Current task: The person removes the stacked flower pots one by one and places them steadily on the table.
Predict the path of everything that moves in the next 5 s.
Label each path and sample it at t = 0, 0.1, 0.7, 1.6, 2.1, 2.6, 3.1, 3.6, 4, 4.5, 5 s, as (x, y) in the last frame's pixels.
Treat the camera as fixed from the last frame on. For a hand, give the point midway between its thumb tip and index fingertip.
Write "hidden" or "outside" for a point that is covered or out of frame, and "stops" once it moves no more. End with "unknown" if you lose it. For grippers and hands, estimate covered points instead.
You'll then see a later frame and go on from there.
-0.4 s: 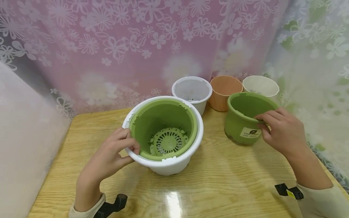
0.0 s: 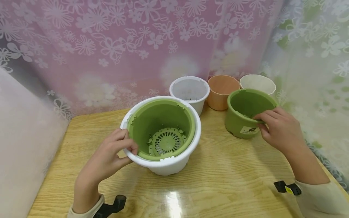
left hand: (141, 157) (141, 157) (141, 157) (141, 156) (140, 155) (139, 155) (139, 155) (137, 156) (136, 158) (134, 159) (133, 159)
right hand: (260, 121) (260, 121) (232, 121) (177, 155) (179, 156) (180, 156) (180, 157) (178, 158) (178, 158) (181, 148) (185, 138)

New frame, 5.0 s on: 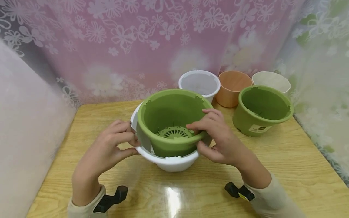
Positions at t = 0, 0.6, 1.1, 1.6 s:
large green flower pot: (175, 122) (179, 114) (198, 99) (209, 94)
right hand: (197, 135) (208, 129) (240, 123) (255, 129)

